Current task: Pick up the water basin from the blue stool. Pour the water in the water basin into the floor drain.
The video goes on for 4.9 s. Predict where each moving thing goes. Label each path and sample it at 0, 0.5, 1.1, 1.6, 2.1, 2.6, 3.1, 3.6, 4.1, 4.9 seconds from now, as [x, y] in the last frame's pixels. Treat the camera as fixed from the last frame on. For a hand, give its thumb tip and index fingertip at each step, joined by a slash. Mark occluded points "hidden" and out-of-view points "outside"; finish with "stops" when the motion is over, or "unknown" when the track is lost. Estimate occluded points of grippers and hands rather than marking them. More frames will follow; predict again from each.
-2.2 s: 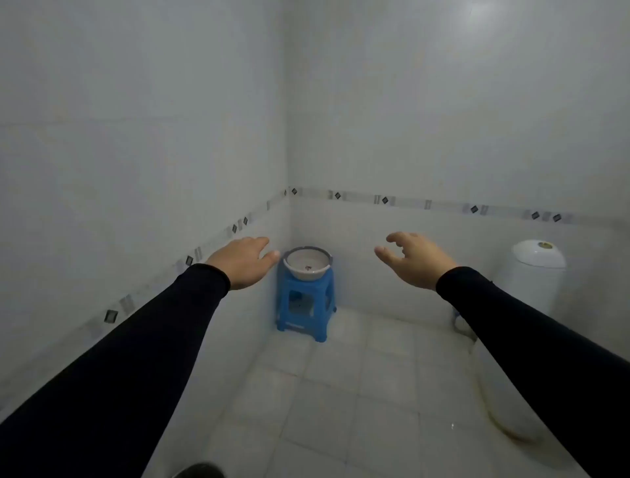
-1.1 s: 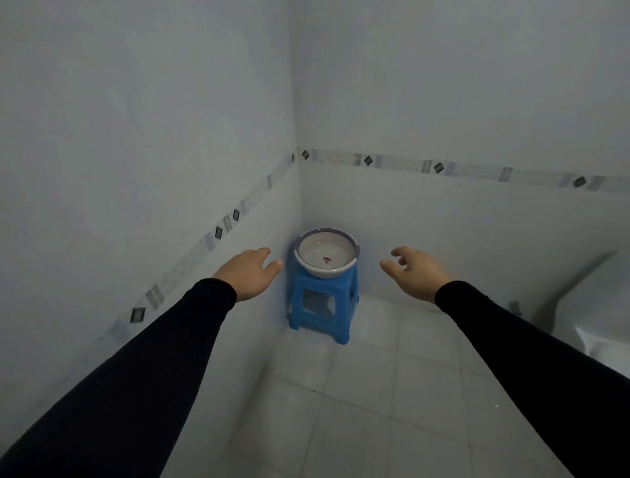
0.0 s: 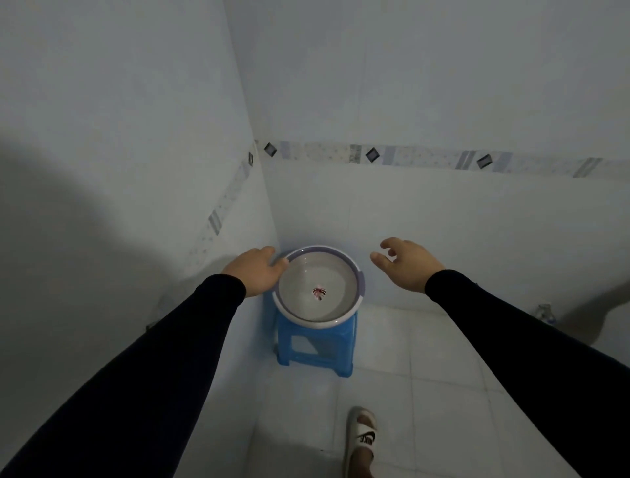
white basin with purple rim: [319, 287] [319, 287] [319, 287] [319, 288] [324, 284] [346, 254] [404, 222] [525, 258] outside hidden
left hand: [285, 258]/[271, 256] [290, 236]/[276, 239] [283, 260]/[277, 268] [280, 269]/[276, 277] [283, 264]/[279, 273] [301, 223]/[295, 234] [356, 174]/[350, 189] [484, 172]/[462, 190] outside unknown
right hand: [372, 254]/[383, 245] [358, 219]/[363, 220] [358, 258]/[367, 262] [360, 272]/[361, 285] [367, 265]/[368, 279] [400, 234]/[402, 251] [484, 206]/[480, 228] outside outside unknown

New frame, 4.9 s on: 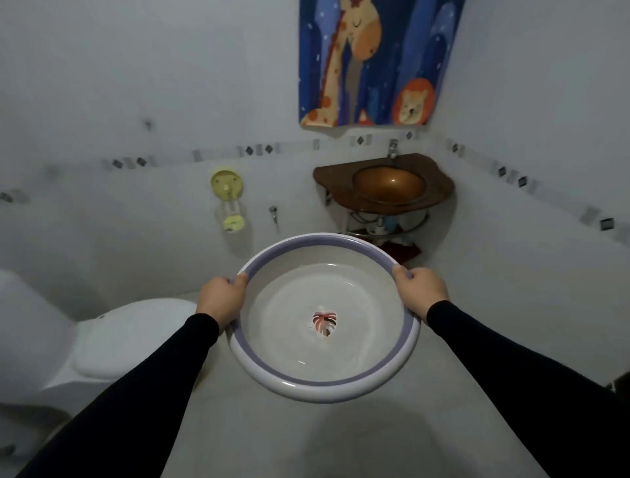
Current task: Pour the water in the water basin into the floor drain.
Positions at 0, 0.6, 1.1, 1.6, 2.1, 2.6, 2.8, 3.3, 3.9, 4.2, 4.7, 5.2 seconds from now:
white basin with purple rim: [324, 316] [373, 239] [355, 202] [313, 204] [285, 219] [280, 266] [282, 280] [288, 303] [291, 309] [288, 307] stops
left hand: [241, 273]/[238, 299] [315, 207]/[314, 224] [303, 192]/[305, 206] [266, 198]/[267, 215] [245, 225]/[250, 237] [250, 277]/[256, 282] [254, 292]/[260, 297] [263, 315]/[265, 323] [268, 323]/[270, 329] [266, 320]/[269, 325] [266, 319]/[267, 322] [267, 319]/[265, 320]
right hand: [399, 265]/[401, 291] [429, 201]/[431, 221] [382, 167]/[386, 180] [328, 171]/[335, 184] [292, 191]/[298, 201] [284, 242]/[289, 247] [285, 256]/[291, 261] [291, 280]/[295, 284] stops

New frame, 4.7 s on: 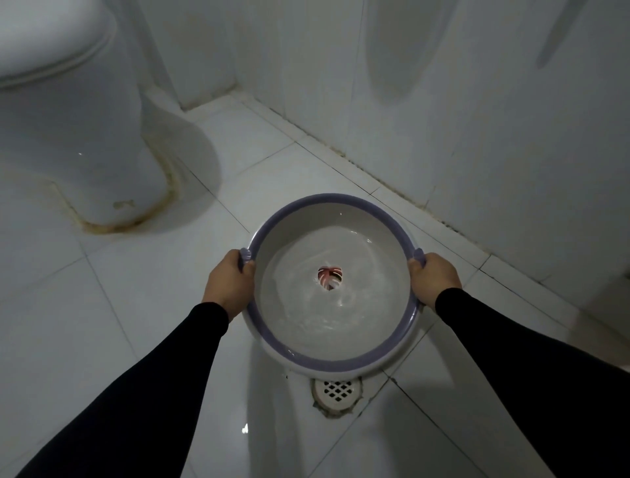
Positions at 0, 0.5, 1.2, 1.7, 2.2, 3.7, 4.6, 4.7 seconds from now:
left hand: [247, 253]/[250, 262] [251, 253]/[254, 254] [250, 254]/[253, 252] [248, 254]/[251, 251] [248, 251]/[251, 252] [245, 249]/[250, 249] stops

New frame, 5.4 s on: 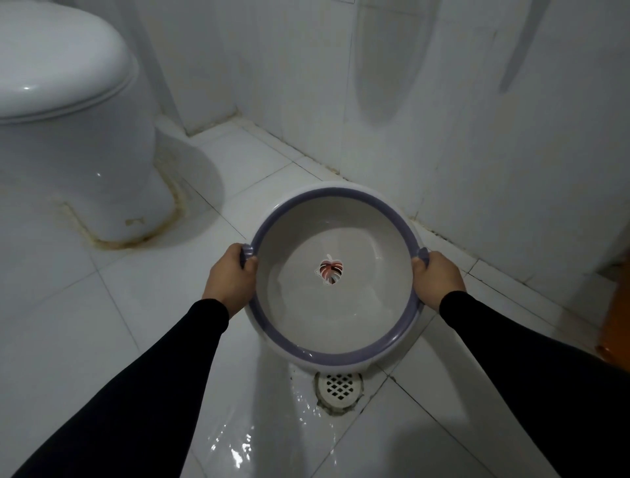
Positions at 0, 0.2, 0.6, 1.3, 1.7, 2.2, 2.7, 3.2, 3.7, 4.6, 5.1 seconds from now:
left hand: [250, 253]/[253, 253] [251, 253]/[254, 253] [252, 252]/[254, 254] [255, 253]/[255, 257] [255, 256]/[256, 257] [254, 258]/[255, 259] [258, 259]/[258, 261] [259, 262]/[259, 264] [259, 265]/[256, 267] [260, 269]/[255, 270] [259, 269]/[252, 271]
right hand: [419, 255]/[422, 264] [419, 256]/[423, 265] [422, 256]/[426, 266] [426, 259]/[431, 268] [427, 263]/[431, 272] [426, 265]/[430, 274] [428, 271]/[436, 277] [428, 273]/[438, 278] stops

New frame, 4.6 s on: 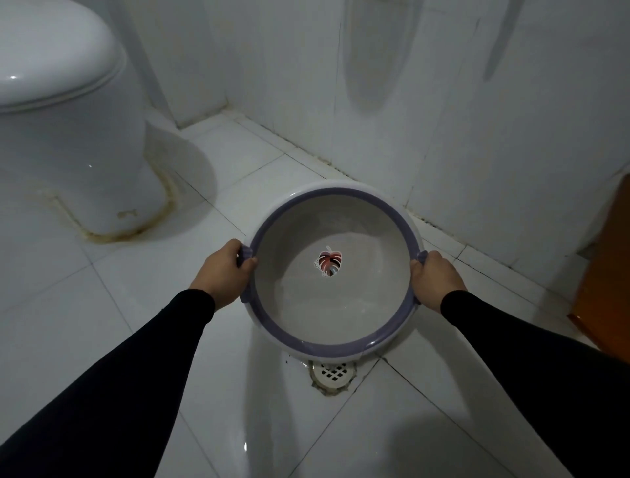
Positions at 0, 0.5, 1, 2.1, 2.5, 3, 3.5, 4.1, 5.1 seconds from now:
white basin with purple rim: [333, 271] [332, 270] [332, 269] [334, 270] [334, 272] [332, 276] [330, 280] [331, 279] [335, 284]
left hand: [254, 255]/[249, 256] [252, 255]/[245, 258] [252, 256]/[246, 259] [256, 262]/[244, 269] [254, 268]/[239, 274] [251, 273]/[231, 276] [248, 279]/[226, 281] [247, 281]/[223, 281] [251, 293]/[233, 290]
right hand: [416, 258]/[424, 265] [415, 259]/[425, 264] [415, 259]/[426, 264] [417, 260]/[426, 265] [416, 263]/[424, 267] [414, 270]/[423, 274] [415, 279]/[424, 285] [415, 283]/[427, 286] [420, 291]/[438, 293]

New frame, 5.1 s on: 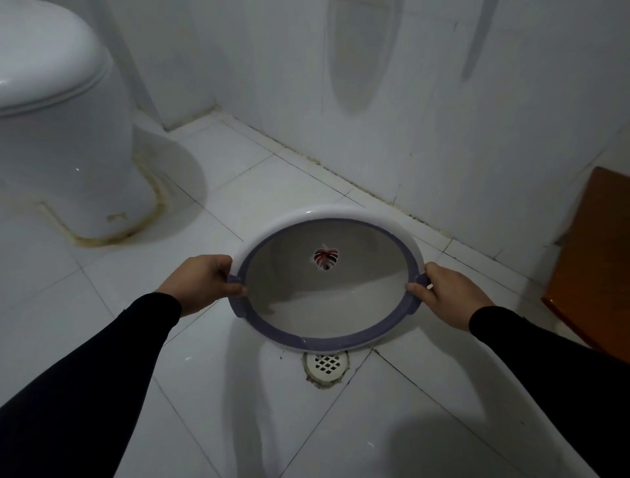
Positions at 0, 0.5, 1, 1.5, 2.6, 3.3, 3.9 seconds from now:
white basin with purple rim: [326, 279] [326, 280] [328, 278] [332, 277] [332, 279] [333, 279] [327, 264]
left hand: [244, 290]/[227, 287] [244, 295]/[236, 288] [244, 295]/[236, 285] [248, 295]/[238, 285] [249, 301]/[239, 289] [249, 300]/[240, 288] [248, 259]/[242, 264]
right hand: [408, 283]/[425, 284] [410, 288]/[430, 287] [413, 288]/[435, 286] [417, 288]/[439, 286] [417, 289]/[441, 286] [417, 286]/[440, 284] [405, 230]/[406, 230]

